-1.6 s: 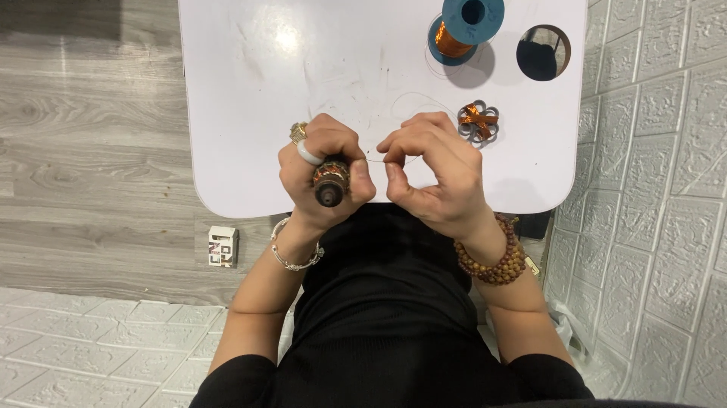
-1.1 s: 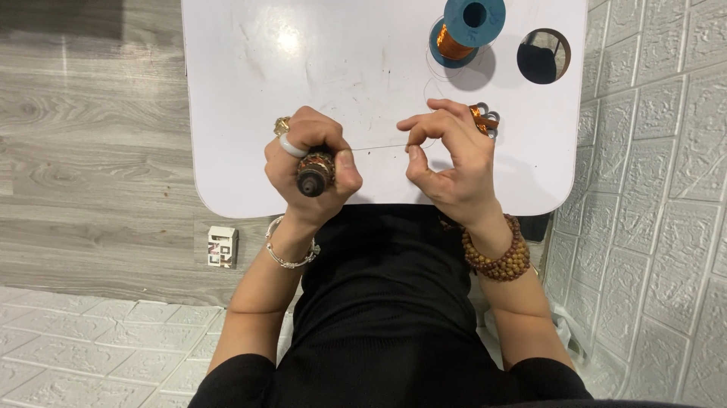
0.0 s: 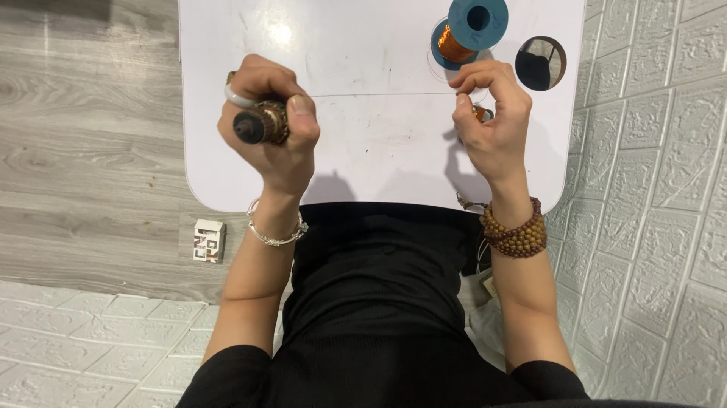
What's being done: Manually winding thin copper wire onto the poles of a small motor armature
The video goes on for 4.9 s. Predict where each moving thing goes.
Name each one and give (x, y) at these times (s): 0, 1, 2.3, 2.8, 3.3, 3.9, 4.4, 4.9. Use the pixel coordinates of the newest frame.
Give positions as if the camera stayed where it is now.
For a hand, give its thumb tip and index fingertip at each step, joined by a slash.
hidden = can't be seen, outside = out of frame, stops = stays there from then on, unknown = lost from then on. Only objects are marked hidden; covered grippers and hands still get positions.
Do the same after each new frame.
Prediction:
small motor armature: (266, 121) (189, 102) (308, 170) (358, 163) (371, 177) (359, 179) (360, 177) (374, 163)
thin copper wire strand: (381, 94) (358, 81) (364, 151) (409, 151) (413, 172) (411, 181) (405, 181) (420, 162)
left hand: (306, 103)/(294, 98) (224, 68)/(206, 66) (360, 148)/(352, 149) (357, 158)/(355, 124) (392, 181)/(404, 148) (402, 185)/(405, 178) (400, 182)/(401, 177) (374, 159)/(369, 127)
right hand: (459, 101)/(457, 95) (474, 100)/(472, 92) (366, 155)/(365, 144) (409, 149)/(414, 146) (418, 173)/(414, 173) (418, 180)/(410, 180) (413, 179)/(405, 179) (427, 160)/(423, 156)

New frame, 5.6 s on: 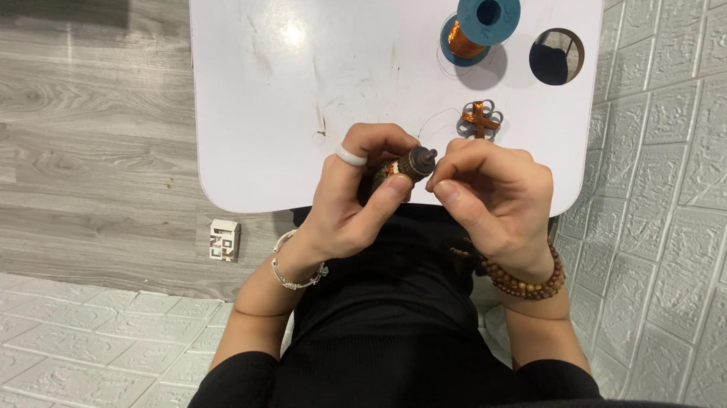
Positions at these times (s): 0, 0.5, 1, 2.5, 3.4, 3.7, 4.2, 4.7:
small motor armature: (398, 176) (379, 184) (368, 184) (366, 190) (364, 166) (369, 164) (360, 172) (349, 158)
thin copper wire strand: (424, 127) (421, 177) (415, 179) (407, 183) (406, 160) (414, 158) (406, 160) (399, 152)
left hand: (403, 177)/(411, 142) (421, 194)/(415, 151) (408, 188)/(407, 182) (399, 183)/(399, 184) (400, 164)/(400, 164) (407, 161)/(407, 157) (405, 165)/(404, 156) (390, 149)/(390, 146)
right hand: (437, 182)/(434, 190) (432, 177)/(428, 183) (422, 183)/(410, 184) (421, 175)/(403, 182) (405, 159)/(404, 157) (416, 163)/(413, 156) (412, 161)/(407, 158) (409, 150)/(404, 150)

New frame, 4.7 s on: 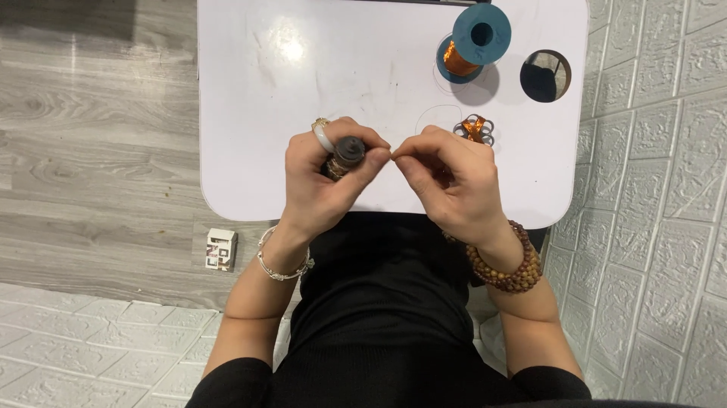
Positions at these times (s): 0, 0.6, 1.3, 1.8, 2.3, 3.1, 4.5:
small motor armature: (344, 160) (358, 169) (377, 181) (380, 185) (376, 185) (377, 173) (350, 167)
thin copper wire strand: (392, 154) (397, 155) (406, 167) (411, 171) (409, 176) (422, 159) (395, 157)
left hand: (383, 152)/(383, 149) (391, 156)/(390, 155) (402, 173)/(400, 162) (409, 182)/(404, 170) (401, 186)/(402, 173) (415, 173)/(415, 163) (389, 155)/(390, 153)
right hand: (401, 153)/(396, 153) (400, 154)/(397, 141) (408, 159)/(411, 156) (415, 163)/(414, 166) (410, 173)/(408, 173) (425, 157)/(425, 156) (399, 160)/(400, 147)

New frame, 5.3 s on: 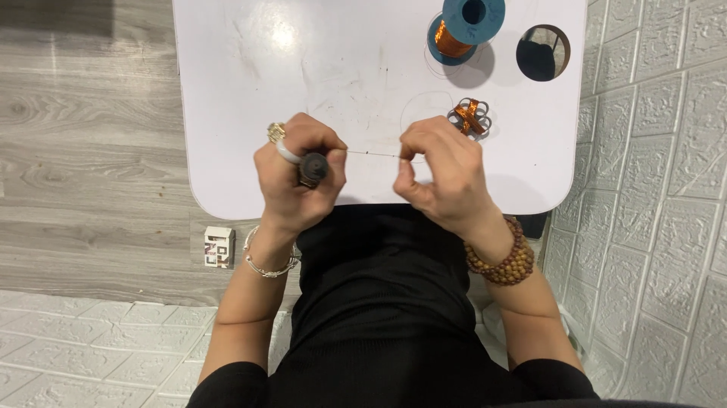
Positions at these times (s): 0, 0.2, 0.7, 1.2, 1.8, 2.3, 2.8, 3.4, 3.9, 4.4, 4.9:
small motor armature: (312, 170) (300, 161) (340, 163) (371, 170) (374, 185) (386, 194) (386, 193) (400, 200) (400, 209) (398, 208) (385, 206)
thin copper wire strand: (374, 154) (379, 143) (383, 149) (403, 169) (414, 177) (424, 179) (416, 187) (430, 195) (436, 201) (436, 190) (423, 196)
left hand: (342, 145)/(342, 150) (330, 135)/(333, 141) (373, 146)/(373, 147) (378, 168)/(397, 123) (400, 191)/(407, 146) (413, 201)/(425, 154) (409, 196)/(415, 144) (416, 210)/(429, 150) (417, 216)/(427, 161) (415, 214)/(423, 161) (416, 205)/(416, 193)
right hand: (404, 149)/(399, 154) (425, 143)/(423, 144) (387, 147)/(381, 143) (407, 170)/(405, 172) (423, 171)/(421, 168) (413, 190)/(420, 193) (417, 194)/(424, 184) (426, 197)/(443, 197) (432, 196)/(440, 209) (427, 197)/(443, 201) (417, 207)/(432, 202)

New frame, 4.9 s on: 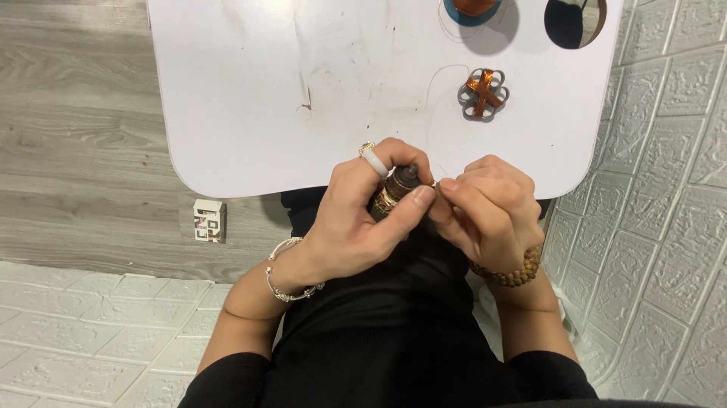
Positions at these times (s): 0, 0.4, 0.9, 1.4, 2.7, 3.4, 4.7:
small motor armature: (392, 195) (389, 187) (385, 181) (385, 187) (414, 183) (415, 190) (420, 184)
thin copper wire strand: (435, 184) (429, 173) (436, 163) (428, 171) (472, 145) (471, 143) (466, 152)
left hand: (427, 195)/(428, 181) (426, 176)/(426, 176) (424, 180)/(429, 162) (415, 185)/(417, 177) (417, 175)/(438, 131) (422, 203)/(442, 141) (434, 190)/(443, 140)
right hand: (426, 195)/(445, 191) (432, 179)/(436, 169) (436, 161)/(440, 165) (431, 177)/(432, 164) (445, 172)/(449, 180) (434, 189)/(454, 184) (439, 184)/(454, 185)

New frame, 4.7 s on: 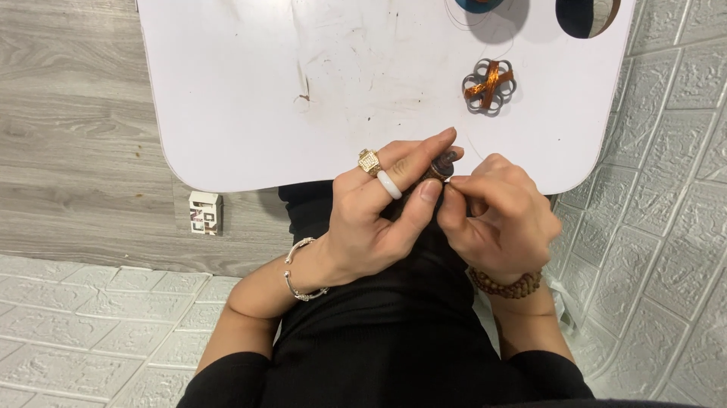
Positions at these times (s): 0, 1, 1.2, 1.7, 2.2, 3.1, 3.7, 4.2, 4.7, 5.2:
small motor armature: (423, 181) (424, 183) (423, 182) (417, 182) (424, 182) (351, 178) (310, 158) (264, 157) (283, 161) (336, 164)
thin copper wire strand: (470, 147) (427, 118) (429, 116) (427, 113) (437, 94) (416, 106) (361, 133) (311, 129) (341, 141) (381, 143)
left hand: (436, 187)/(448, 136) (435, 190)/(449, 146) (435, 187)/(450, 145) (435, 181)/(449, 133) (431, 189)/(449, 131) (397, 167)/(391, 160) (342, 141)/(344, 141) (304, 141)/(299, 126) (331, 140)/(335, 136) (331, 153)/(338, 57)
right hand: (442, 180)/(457, 182) (449, 184)/(463, 178) (451, 185)/(465, 176) (442, 182)/(458, 178) (436, 175)/(455, 174) (414, 168)/(416, 138) (360, 119)/(361, 106) (337, 137)/(321, 126) (353, 152)/(332, 143) (384, 148)/(386, 143)

